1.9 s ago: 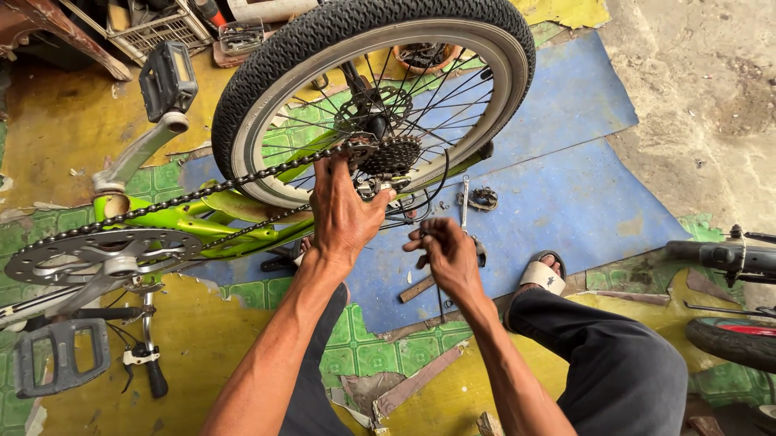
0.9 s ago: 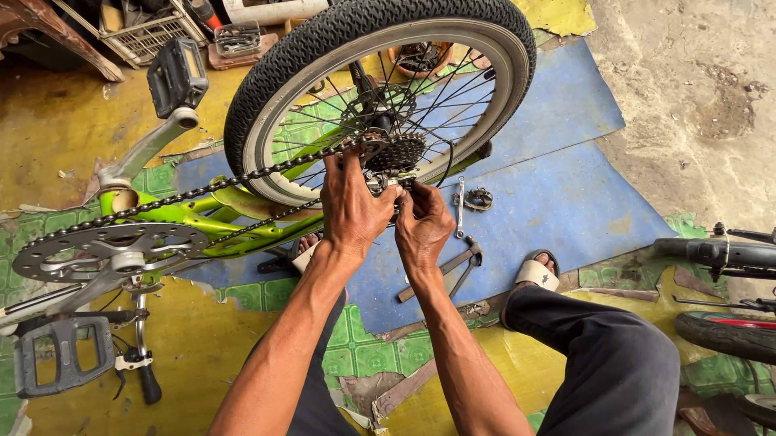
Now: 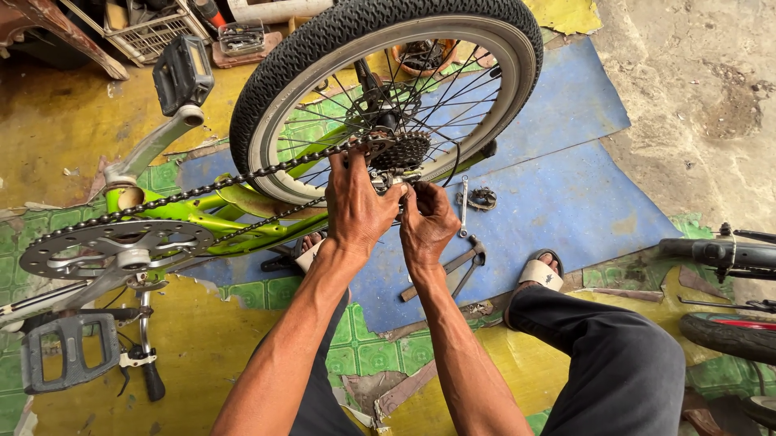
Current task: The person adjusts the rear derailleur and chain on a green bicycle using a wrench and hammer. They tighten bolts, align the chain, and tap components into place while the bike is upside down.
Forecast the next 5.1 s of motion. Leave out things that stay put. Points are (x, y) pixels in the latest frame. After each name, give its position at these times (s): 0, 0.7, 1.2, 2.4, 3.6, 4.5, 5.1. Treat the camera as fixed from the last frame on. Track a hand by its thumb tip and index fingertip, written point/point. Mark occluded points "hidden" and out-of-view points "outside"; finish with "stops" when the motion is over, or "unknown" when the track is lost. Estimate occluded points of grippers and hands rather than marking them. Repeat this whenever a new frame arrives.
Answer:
right hand: (409, 183)/(418, 181) (410, 182)/(415, 186) (414, 177)/(411, 197) (408, 182)/(418, 187) (407, 181)/(414, 192) (417, 167)/(415, 175) (411, 175)/(414, 187)

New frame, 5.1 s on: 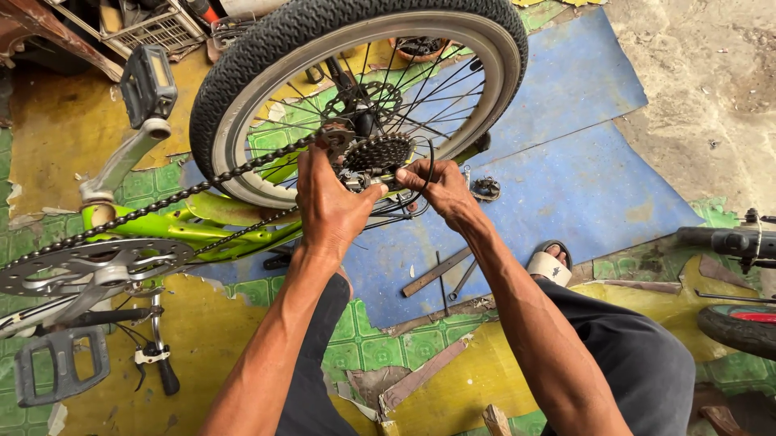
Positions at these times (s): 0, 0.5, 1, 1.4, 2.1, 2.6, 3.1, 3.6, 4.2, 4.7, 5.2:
rear derailleur: (348, 165) (347, 159) (346, 157) (341, 154) (341, 147) (345, 141) (344, 139) (351, 138) (350, 140) (344, 142) (343, 152)
bicycle chain: (200, 188) (198, 180) (204, 174) (199, 171) (200, 167) (206, 161) (208, 156) (219, 151) (217, 147) (234, 138) (233, 145)
left hand: (378, 182)/(340, 143) (383, 178)/(335, 125) (382, 181)/(342, 134) (385, 168)/(330, 125) (368, 152)/(351, 129) (373, 127)/(354, 119) (384, 131)/(352, 121) (395, 124)/(364, 124) (391, 127)/(364, 127) (388, 128)/(360, 130) (388, 136)/(360, 137)
right hand: (394, 176)/(401, 187) (395, 175)/(404, 187) (394, 179)/(405, 189) (393, 178)/(402, 186) (391, 179)/(397, 188) (392, 179)/(396, 188) (392, 180)/(395, 188) (392, 185)/(396, 193) (394, 185)/(393, 188) (481, 226)/(486, 226) (463, 273)/(452, 261)

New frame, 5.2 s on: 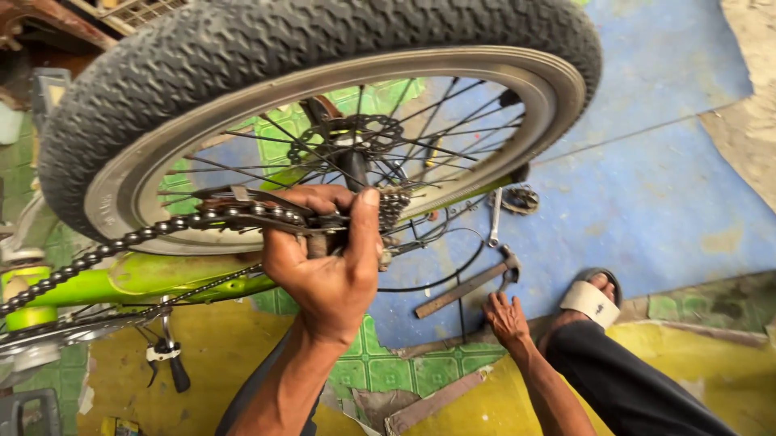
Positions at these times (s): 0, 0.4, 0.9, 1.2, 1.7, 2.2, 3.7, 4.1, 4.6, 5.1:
rear derailleur: (303, 226) (303, 223) (313, 209) (315, 205) (317, 200) (317, 202) (316, 202) (314, 203) (306, 205) (306, 203)
dark metal wrench: (502, 288) (497, 317) (473, 289) (444, 257) (431, 246) (412, 270) (438, 259) (441, 241) (433, 265) (471, 258)
left hand: (372, 199)/(329, 204) (372, 198)/(331, 201) (372, 186)/(336, 188) (374, 183)/(343, 186) (376, 180)/(346, 186) (377, 182)/(348, 186) (375, 182)/(347, 190) (369, 181)/(342, 191) (359, 184)/(332, 196) (360, 183)/(333, 194)
right hand: (484, 306)/(472, 288) (480, 313)/(467, 303) (476, 258)/(478, 250) (444, 256)/(442, 243) (444, 245)/(439, 244) (413, 263)/(408, 257) (403, 233)/(396, 217) (399, 229)/(399, 223) (434, 256)/(445, 262) (425, 252)/(444, 254)

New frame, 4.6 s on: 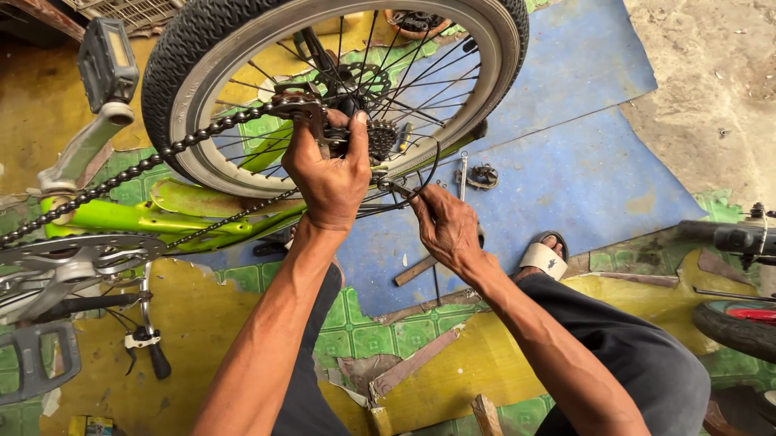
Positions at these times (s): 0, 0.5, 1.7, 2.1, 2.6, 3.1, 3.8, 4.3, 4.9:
rear derailleur: (320, 130) (319, 129) (319, 130) (322, 128) (320, 130) (319, 129) (315, 134) stops
dark metal wrench: (415, 199) (446, 177) (444, 181) (406, 204) (391, 215) (419, 186) (361, 216) (408, 194) (407, 182)
bicycle chain: (167, 153) (167, 151) (167, 152) (167, 152) (166, 153) (170, 151) (176, 151) (185, 142) (188, 143)
left hand: (361, 114)/(340, 122) (361, 114)/(340, 122) (361, 115)/(342, 123) (361, 114)/(342, 123) (361, 115)/(342, 124) (361, 115)/(341, 123) (358, 120)/(338, 124) (348, 122)/(322, 124) (354, 116)/(322, 112)
right hand: (415, 196)/(423, 202) (409, 183)/(424, 183) (410, 183)/(423, 187) (391, 181)/(391, 195) (380, 203)/(378, 208) (405, 184)/(416, 189) (364, 198)/(349, 213) (389, 180)/(383, 181) (382, 173)/(377, 179)

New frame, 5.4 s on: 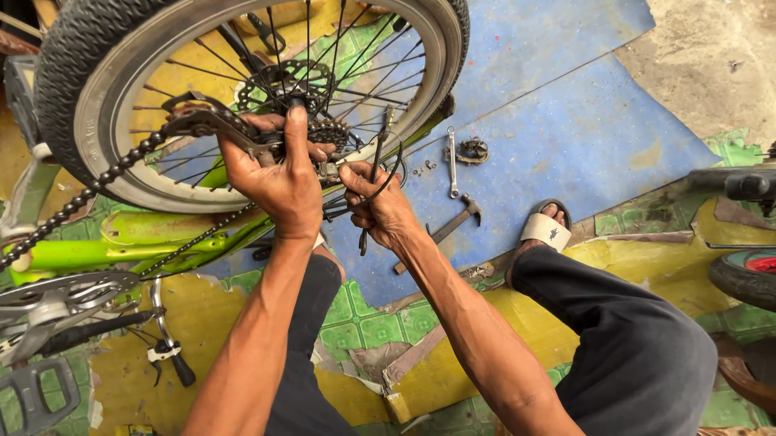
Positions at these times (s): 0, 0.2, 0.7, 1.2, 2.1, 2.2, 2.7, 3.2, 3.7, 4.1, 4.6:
rear derailleur: (252, 142) (254, 139) (267, 130) (256, 135) (262, 129) (260, 128) (259, 129) (262, 128) (262, 130) (261, 134) (257, 133)
dark metal wrench: (375, 178) (373, 179) (371, 181) (374, 175) (381, 197) (383, 192) (380, 191) (363, 199) (362, 207) (376, 179) (327, 221)
bicycle chain: (107, 177) (107, 173) (114, 168) (114, 172) (117, 166) (114, 163) (114, 163) (112, 169) (114, 169) (112, 174) (104, 174)
left hand: (297, 113)/(266, 117) (301, 108)/(272, 115) (318, 116)/(285, 109) (284, 116)/(274, 112) (298, 117)/(282, 109) (299, 117)/(281, 111) (298, 117)/(281, 110) (302, 116)/(285, 111) (304, 120)/(285, 113) (301, 122)/(282, 115) (299, 121)/(277, 118)
right hand: (344, 169)/(341, 173) (345, 170)/(343, 175) (344, 172)/(347, 180) (343, 176)/(342, 183) (346, 181)/(346, 180) (355, 186)/(363, 176) (363, 195)/(372, 191) (349, 191)/(359, 200) (355, 203)/(365, 213) (364, 184)/(379, 183) (320, 214)/(316, 226)

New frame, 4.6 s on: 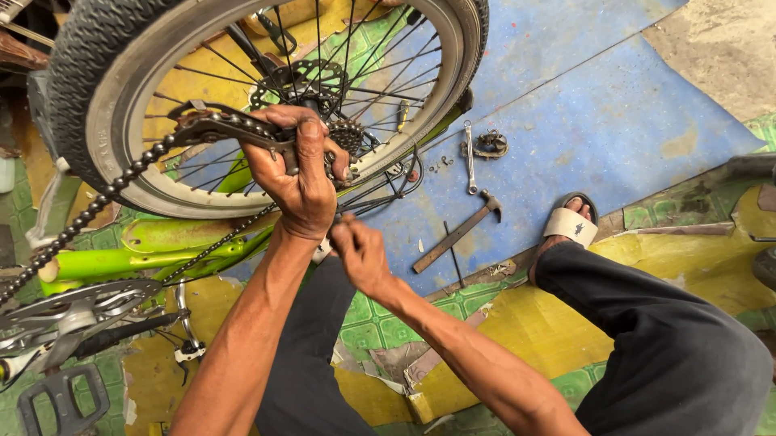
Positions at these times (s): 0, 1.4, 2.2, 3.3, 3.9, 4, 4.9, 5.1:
dark metal wrench: (343, 223) (386, 179) (382, 196) (355, 221) (380, 180) (378, 180) (395, 233) (449, 243)
bicycle chain: (119, 185) (121, 181) (122, 181) (123, 182) (124, 182) (124, 183) (130, 181) (134, 176)
right hand: (336, 216)/(333, 228) (377, 185)/(383, 178) (367, 192)/(378, 198) (344, 214)/(346, 222) (377, 184)/(387, 178) (375, 183)/(388, 177) (391, 226)/(392, 231) (437, 233)/(442, 242)

